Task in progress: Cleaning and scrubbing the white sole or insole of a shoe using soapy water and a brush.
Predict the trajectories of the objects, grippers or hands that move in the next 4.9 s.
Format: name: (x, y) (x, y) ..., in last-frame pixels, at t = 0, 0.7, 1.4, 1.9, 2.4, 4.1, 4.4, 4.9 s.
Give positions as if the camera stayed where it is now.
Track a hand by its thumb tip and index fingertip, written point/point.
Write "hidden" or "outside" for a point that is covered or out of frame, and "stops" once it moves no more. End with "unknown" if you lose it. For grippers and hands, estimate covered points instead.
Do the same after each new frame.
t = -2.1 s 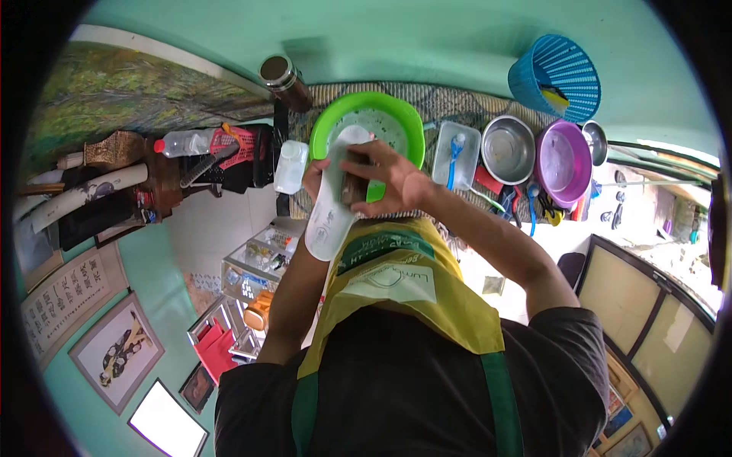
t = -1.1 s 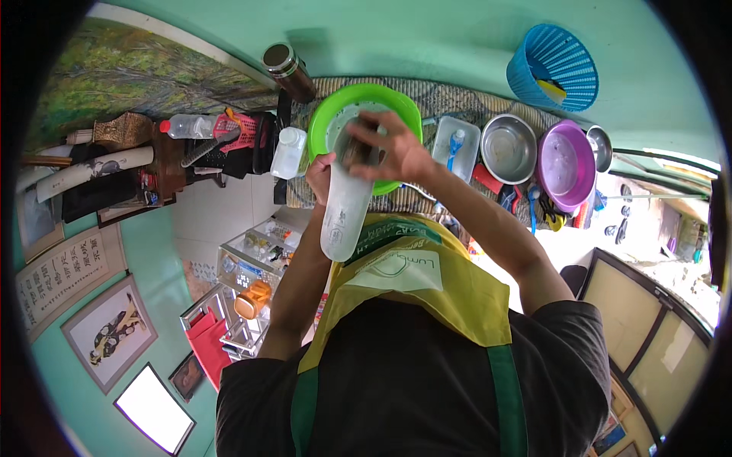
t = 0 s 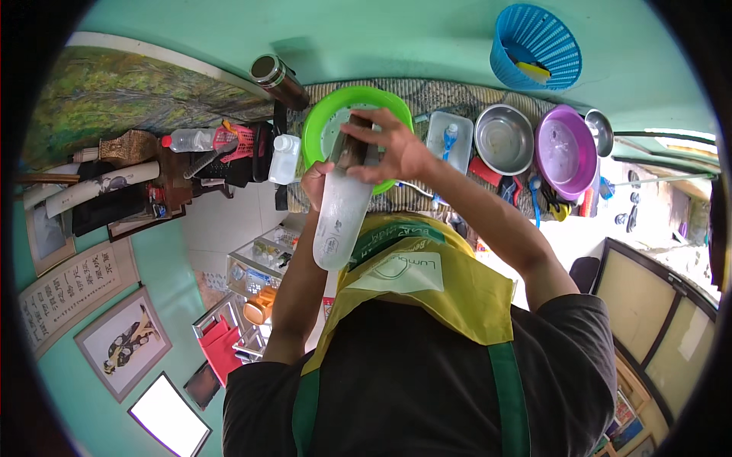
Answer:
white shoe insole: (344, 199) (341, 196) (347, 192) (347, 188) (337, 187) (321, 182) (333, 198) (325, 195)
brown wooden scrub brush: (353, 142) (341, 158) (351, 150) (369, 150) (366, 140) (351, 140) (355, 150) (343, 138)
left hand: (329, 165)/(354, 137) (324, 144)/(353, 125) (324, 158)/(349, 128) (329, 160)/(357, 132) (317, 155)/(351, 126) (334, 119)/(360, 117) (321, 135)/(348, 124) (322, 130)/(352, 116)
right hand: (354, 167)/(346, 123) (343, 172)/(342, 127) (343, 165)/(350, 128) (369, 183)/(353, 144) (363, 172)/(353, 134) (334, 175)/(333, 133) (356, 167)/(356, 127) (335, 160)/(340, 121)

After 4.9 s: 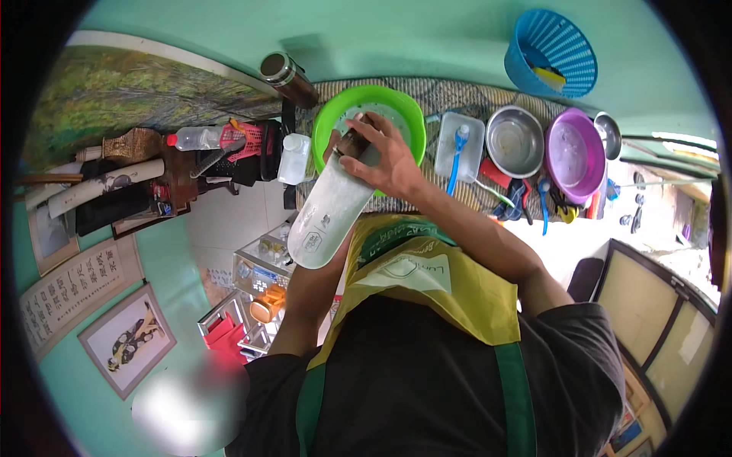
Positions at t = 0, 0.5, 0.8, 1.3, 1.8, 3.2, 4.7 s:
white shoe insole: (337, 197) (372, 172) (370, 182) (365, 180) (365, 181) (351, 172) (354, 177)
brown wooden scrub brush: (356, 138) (384, 115) (382, 136) (387, 129) (367, 129) (366, 155) (363, 137)
left hand: (333, 130)/(365, 116) (361, 144)/(382, 124) (357, 178)/(372, 132) (350, 183)/(359, 138) (352, 185)/(355, 134) (349, 180)/(341, 120) (321, 144)/(358, 140)
right hand: (348, 161)/(352, 121) (372, 139)/(375, 100) (380, 171)/(368, 132) (380, 172)/(368, 134) (361, 158)/(358, 116) (373, 173)/(359, 135) (363, 175)/(349, 140)

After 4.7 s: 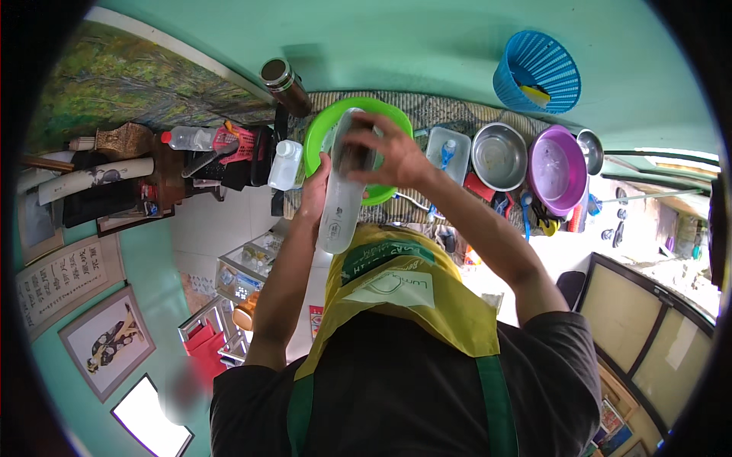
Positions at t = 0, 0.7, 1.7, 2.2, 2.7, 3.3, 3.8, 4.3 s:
white shoe insole: (344, 183) (348, 171) (344, 173) (349, 170) (355, 171) (348, 199) (345, 205) (344, 197)
brown wooden scrub brush: (357, 144) (341, 170) (359, 151) (367, 126) (368, 124) (357, 176) (354, 169) (355, 160)
left hand: (315, 148)/(350, 148) (331, 138)/(363, 139) (332, 141)/(357, 147) (334, 142)/(361, 144) (338, 144)/(367, 147) (336, 166)/(361, 165) (335, 174)/(359, 174) (332, 170)/(358, 174)
right hand: (354, 180)/(344, 145) (343, 193)/(333, 156) (354, 189)/(345, 158) (358, 165)/(352, 129) (361, 155)/(358, 119) (355, 192)/(350, 165) (349, 194)/(344, 166) (347, 188)/(341, 159)

